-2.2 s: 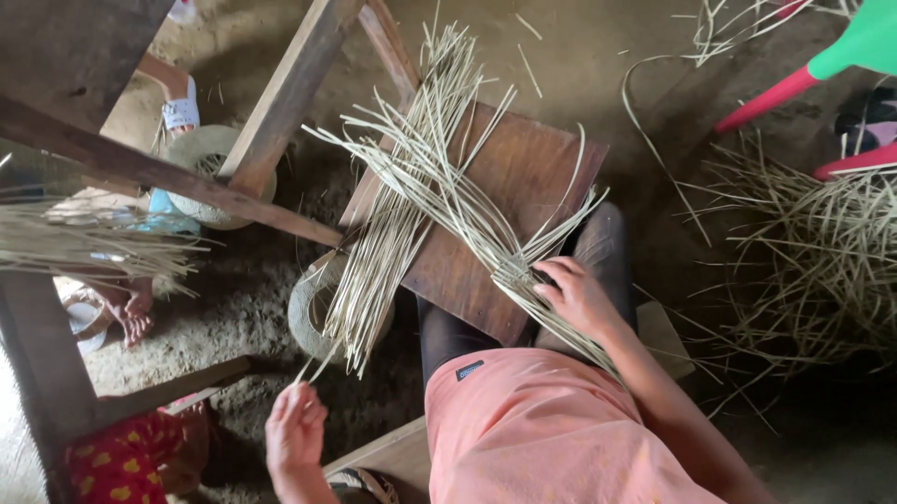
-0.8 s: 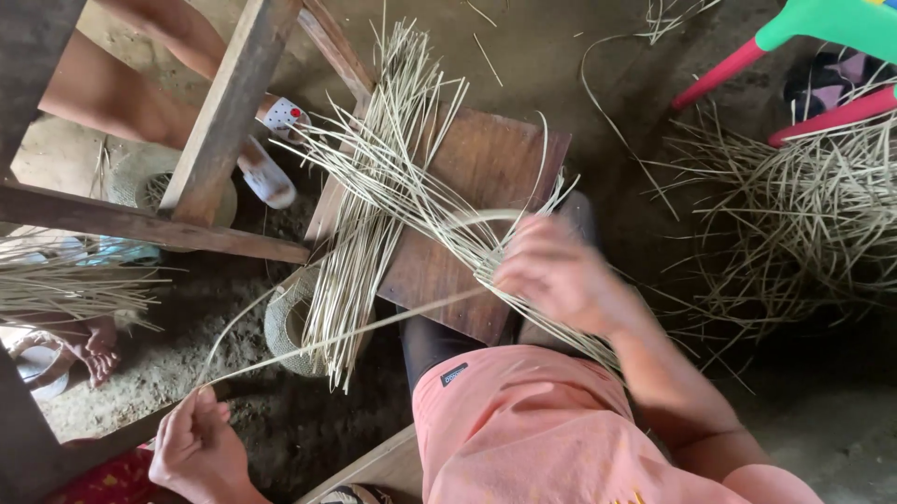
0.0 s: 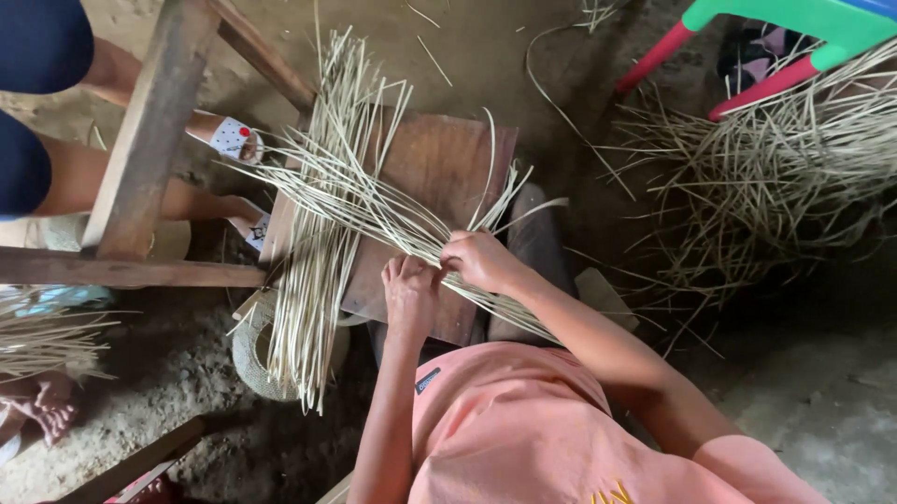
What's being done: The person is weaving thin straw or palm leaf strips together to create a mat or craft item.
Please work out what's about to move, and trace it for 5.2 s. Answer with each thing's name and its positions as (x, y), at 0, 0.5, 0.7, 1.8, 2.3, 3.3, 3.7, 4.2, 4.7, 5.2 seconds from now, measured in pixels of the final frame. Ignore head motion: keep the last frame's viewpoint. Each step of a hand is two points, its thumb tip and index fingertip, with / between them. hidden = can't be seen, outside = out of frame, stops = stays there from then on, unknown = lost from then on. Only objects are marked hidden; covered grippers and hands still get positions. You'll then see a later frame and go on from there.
left hand: (446, 274)/(437, 279) (438, 274)/(442, 285) (439, 276)/(440, 277) (431, 282)/(431, 288) (431, 278)/(432, 277) (429, 280)/(432, 277) (435, 279)/(440, 278) (425, 278)/(433, 278) stops
right hand: (444, 264)/(445, 268) (453, 259)/(458, 259) (453, 257)/(457, 255) (415, 159)/(407, 160) (432, 275)/(437, 267) (425, 275)/(440, 268) (423, 275)/(436, 272) (432, 272)/(441, 276) (428, 274)/(437, 276) (426, 268)/(433, 267)

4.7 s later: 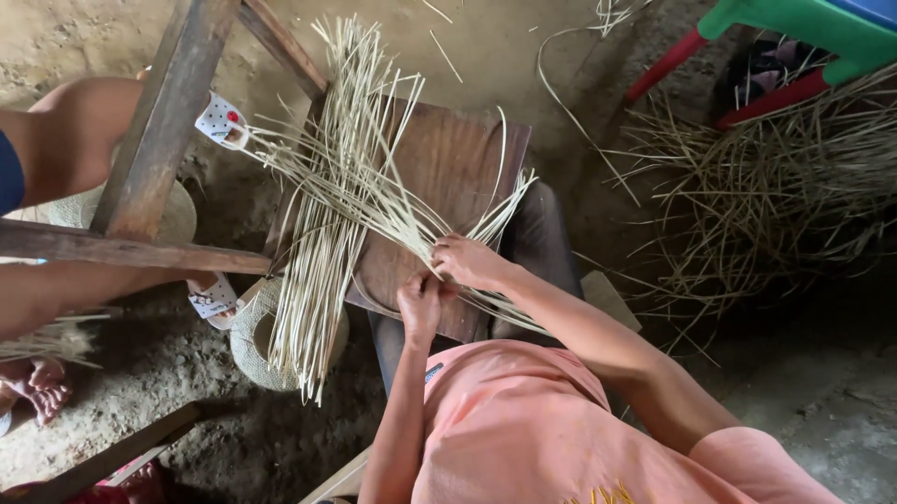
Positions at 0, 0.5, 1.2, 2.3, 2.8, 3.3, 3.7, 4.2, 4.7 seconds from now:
left hand: (436, 277)/(446, 278) (433, 276)/(442, 279) (432, 275)/(442, 283) (439, 274)/(442, 281) (442, 278)/(445, 287) (447, 272)/(446, 277) (446, 272)/(450, 278) (444, 269)/(443, 279) (454, 270)/(444, 267)
right hand: (434, 271)/(444, 273) (433, 265)/(439, 263) (444, 269)/(448, 274) (454, 271)/(458, 275) (447, 269)/(454, 268) (454, 265)/(461, 264) (457, 265)/(457, 267) (458, 257)/(456, 262) (451, 298)/(466, 282)

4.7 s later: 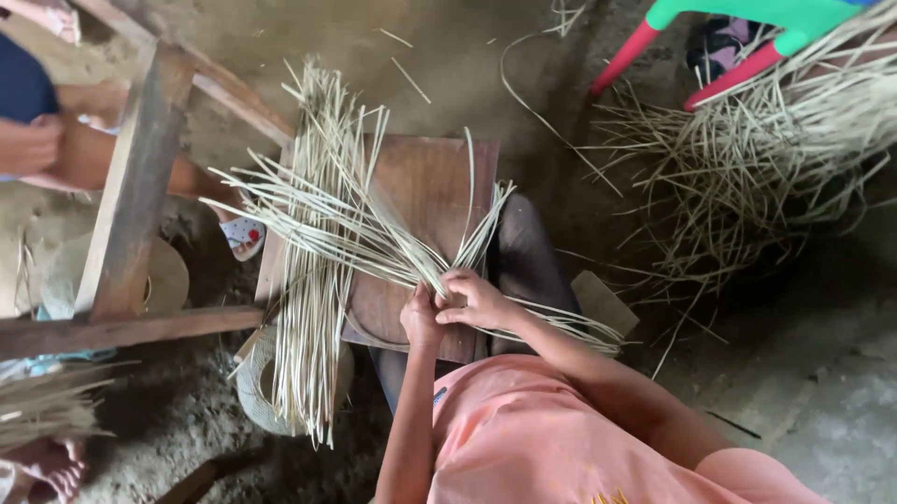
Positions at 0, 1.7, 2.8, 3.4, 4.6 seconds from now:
woven straw piece with long loose ends: (448, 294) (439, 299) (440, 307) (438, 308) (429, 309)
single thin straw strip: hidden hidden hidden (302, 405) (344, 364)
left hand: (442, 292)/(432, 291) (263, 328)/(267, 334) (325, 425)/(314, 428) (323, 425)/(320, 423) (351, 376)/(384, 374)
right hand: (439, 323)/(452, 305) (447, 324)/(448, 319) (447, 323)/(444, 316) (444, 319)/(441, 314) (383, 368)/(390, 366)

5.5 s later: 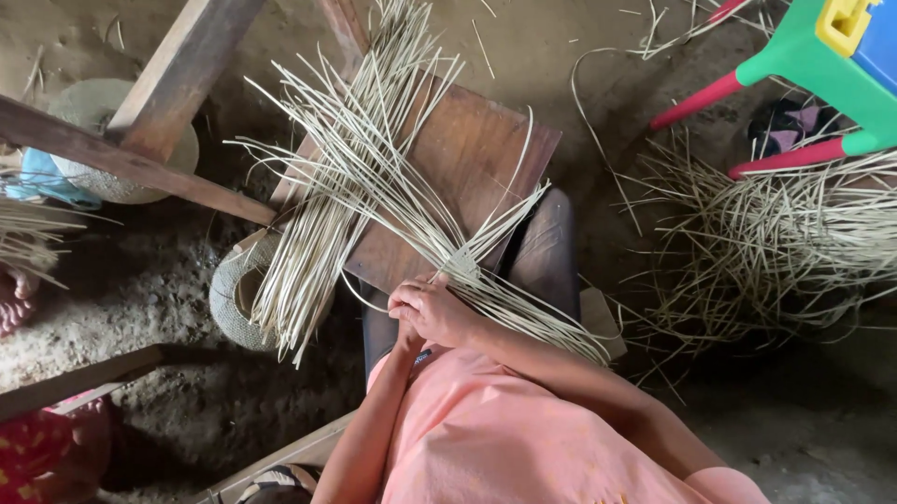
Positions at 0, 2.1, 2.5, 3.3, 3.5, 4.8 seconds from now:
woven straw piece with long loose ends: (461, 269) (454, 260) (477, 268) (474, 256) (473, 257) (465, 260)
single thin straw strip: (359, 297) hidden (468, 193) (639, 150) (578, 154) hidden
right hand: (393, 302)/(391, 300) (428, 292)/(424, 269) (481, 270)/(470, 255) (512, 243)/(500, 212) (465, 249)/(463, 251) (453, 253)/(445, 256)

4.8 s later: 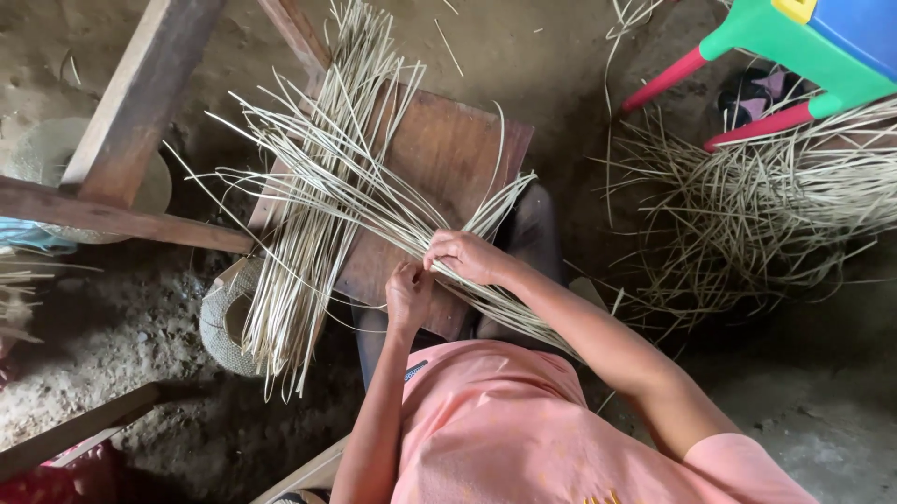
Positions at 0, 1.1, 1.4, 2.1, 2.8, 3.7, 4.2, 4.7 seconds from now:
right hand: (434, 261)/(427, 265) (429, 261)/(435, 262) (429, 259)/(437, 262) (439, 267)/(440, 273) (440, 262)/(443, 268) (443, 263)/(446, 265) (442, 262)/(440, 256) (608, 315)/(628, 298)

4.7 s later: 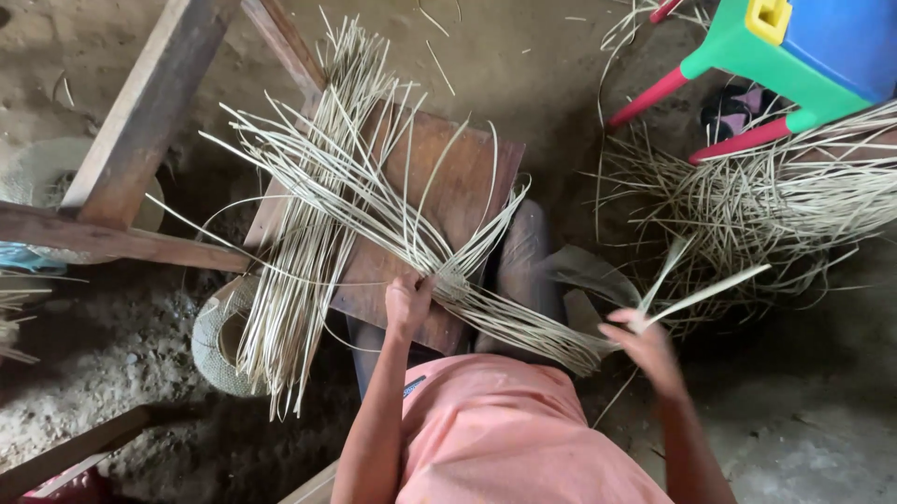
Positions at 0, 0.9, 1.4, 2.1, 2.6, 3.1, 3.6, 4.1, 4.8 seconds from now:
woven straw piece with long loose ends: (448, 281) (452, 278) (449, 284) (448, 282) (441, 270) (490, 297) (490, 297) (490, 297) (471, 278)
single thin straw strip: hidden hidden hidden (66, 463) (66, 432) (437, 286) (368, 265) (481, 178) (526, 249)
left hand: (434, 283)/(426, 291) (234, 415)/(239, 412) (275, 413)/(268, 407) outside outside (403, 300)/(417, 314) (247, 387)/(258, 397) (211, 329)/(224, 328) (401, 301)/(396, 298)
right hand: (600, 330)/(620, 313) (474, 296)/(476, 276) (456, 306)/(460, 271) (446, 301)/(449, 272) (436, 272)/(431, 250) (454, 311)/(418, 266) (478, 188)/(453, 189) (689, 104)/(686, 95) (449, 274)/(455, 276)

